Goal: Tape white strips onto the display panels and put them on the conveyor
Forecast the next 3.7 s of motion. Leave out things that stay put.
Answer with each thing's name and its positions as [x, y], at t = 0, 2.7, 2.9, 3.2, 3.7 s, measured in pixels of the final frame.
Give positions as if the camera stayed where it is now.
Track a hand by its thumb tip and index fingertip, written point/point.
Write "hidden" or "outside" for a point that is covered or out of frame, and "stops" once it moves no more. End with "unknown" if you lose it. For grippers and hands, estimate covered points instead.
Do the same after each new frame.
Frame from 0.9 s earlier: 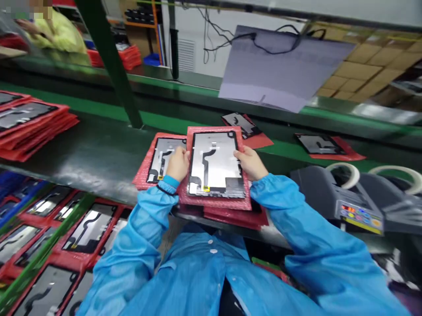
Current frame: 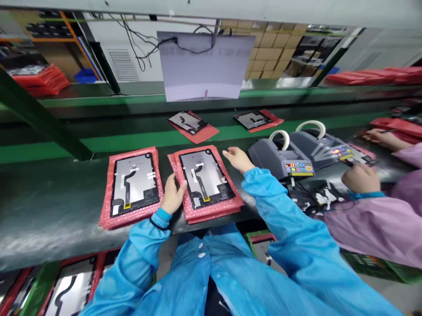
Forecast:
stack of display panels in red bubble wrap: [207, 186] [210, 182] [209, 179] [216, 186] [308, 226]
display panel on red bubble wrap: [188, 122] [213, 176] [212, 172] [220, 179] [372, 256]
left hand: [187, 181]/[180, 173] [195, 170]/[189, 166] [195, 167]/[193, 169] [200, 165]/[201, 169] unknown
right hand: [221, 152]/[225, 150] [220, 173]/[223, 173] [215, 170]/[219, 172] [224, 178]/[222, 179] [361, 307]/[304, 252]

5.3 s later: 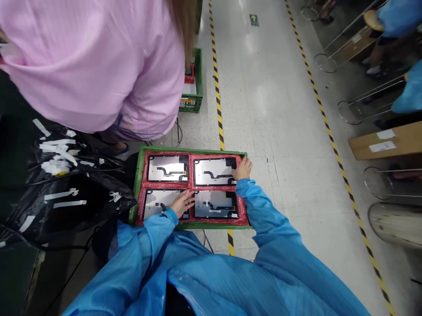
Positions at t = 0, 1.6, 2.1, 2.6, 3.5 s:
display panel on red bubble wrap: [215, 170] [212, 175] [212, 174] [195, 173] [165, 171]
left hand: [189, 192]/[190, 191] [156, 212]/[161, 209] [156, 214]/[161, 210] [154, 213]/[158, 211] [137, 214]/[150, 209]

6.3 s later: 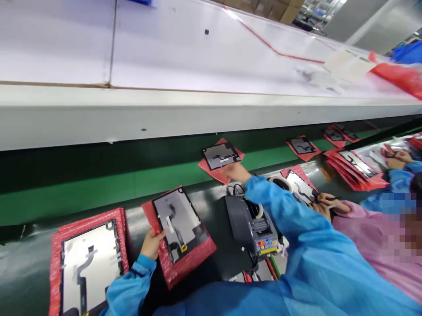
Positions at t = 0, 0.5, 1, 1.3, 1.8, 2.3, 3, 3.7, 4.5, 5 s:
display panel on red bubble wrap: [179, 224] [179, 242] [180, 215] [180, 215] hidden hidden hidden hidden hidden hidden
display panel on red bubble wrap: [221, 155] [212, 160] [205, 202] [194, 284] [191, 269] [184, 261] stops
white tape strip: hidden hidden hidden hidden hidden [264, 293] [196, 276] [180, 250] [178, 250] [183, 251]
left hand: [170, 231]/[165, 228] [160, 253]/[157, 245] [190, 232]/[201, 226] [165, 254]/[169, 255] [163, 247]/[164, 252] [161, 254]/[154, 241] [181, 263]/[184, 249] [184, 268]/[184, 246] [184, 269]/[184, 246] [181, 264]/[182, 244]
right hand: [221, 178]/[222, 180] [223, 150]/[227, 153] [219, 200]/[222, 199] outside/[226, 293] [215, 289]/[214, 281] [260, 275]/[256, 275] [199, 254]/[202, 254] [184, 238]/[183, 238] [180, 239]/[183, 237] [226, 256]/[229, 261]

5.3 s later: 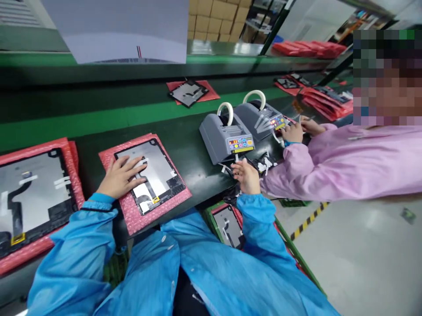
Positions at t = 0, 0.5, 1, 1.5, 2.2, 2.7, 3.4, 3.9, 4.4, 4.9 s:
white tape strip: [237, 158] [256, 156] [231, 154] [177, 151] [172, 150] [172, 152] [164, 164] [166, 165] [167, 166] [164, 168]
white tape strip: hidden [238, 159] [212, 168] [170, 171] stops
left hand: [141, 177]/[144, 166] [181, 188]/[178, 178] [189, 173]/[188, 169] [163, 171]/[161, 176] [163, 168]/[161, 173] [163, 170]/[161, 175] [159, 163]/[158, 166] [161, 163]/[159, 169] [161, 165]/[159, 169] [146, 171]/[146, 170]
right hand: [242, 159]/[237, 165] [247, 159]/[252, 161] [215, 168]/[230, 160] [169, 169]/[180, 157] [167, 166]/[174, 155] [169, 168]/[173, 157] [167, 163]/[168, 165] [168, 164]/[170, 166] [169, 165]/[173, 167] [173, 167]/[168, 166]

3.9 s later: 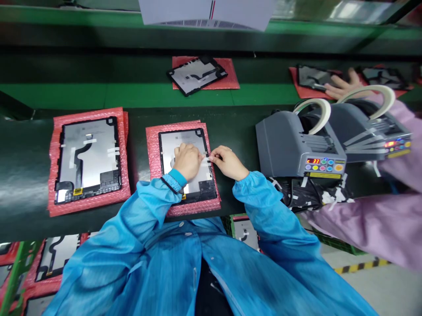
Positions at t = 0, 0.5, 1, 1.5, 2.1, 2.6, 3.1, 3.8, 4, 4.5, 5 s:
display panel on red bubble wrap: [187, 166] [187, 166] [187, 166] [185, 168] [95, 160] [94, 165] [44, 162] [44, 162] [44, 162] hidden hidden
display panel with black flex cable: [196, 75] [196, 75] [196, 75] [196, 75] [196, 75] [196, 75] [114, 67] hidden hidden [5, 155] outside
red bubble wrap sleeve: [205, 74] [205, 74] [205, 74] [205, 74] [205, 74] [205, 74] [126, 69] outside hidden outside [21, 192]
white tape strip: hidden hidden hidden [178, 152] [85, 145] [86, 143] [32, 130] hidden hidden hidden hidden
white tape strip: [207, 159] [208, 159] [204, 160] [206, 158] [113, 149] [117, 154] [67, 141] hidden hidden hidden hidden
white tape strip: [206, 164] [206, 164] [206, 164] [209, 162] [116, 154] [118, 159] [68, 147] hidden hidden hidden hidden
left hand: [203, 155]/[199, 160] [202, 158]/[199, 161] [186, 160]/[186, 158] [154, 167]/[156, 169] [44, 160]/[50, 161] [45, 157]/[53, 154] [3, 165]/[21, 155] [97, 139]/[100, 133] [56, 161]/[68, 156] [41, 160]/[42, 170] [38, 165]/[44, 174]
right hand: [210, 158]/[211, 161] [210, 159]/[214, 162] [215, 163]/[209, 160] [205, 149]/[205, 153] [112, 139]/[116, 138] [151, 95]/[159, 92] [156, 67]/[160, 65] [143, 95]/[164, 109] [100, 114]/[124, 126] [109, 119]/[126, 130] [90, 138]/[95, 146]

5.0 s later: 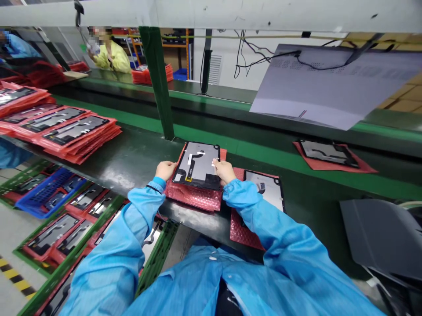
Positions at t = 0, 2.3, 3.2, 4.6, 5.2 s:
display panel on red bubble wrap: [328, 153] [308, 156] [268, 209] stops
white tape strip: hidden hidden outside [263, 191] [264, 191]
left hand: [176, 164]/[176, 169] [264, 172]/[271, 180] [250, 180]/[248, 183] [267, 207]/[269, 199] [259, 203]/[263, 196]
right hand: [212, 160]/[214, 165] [315, 165]/[315, 164] [372, 292]/[367, 296] [267, 190]/[263, 193] [303, 207]/[305, 221]

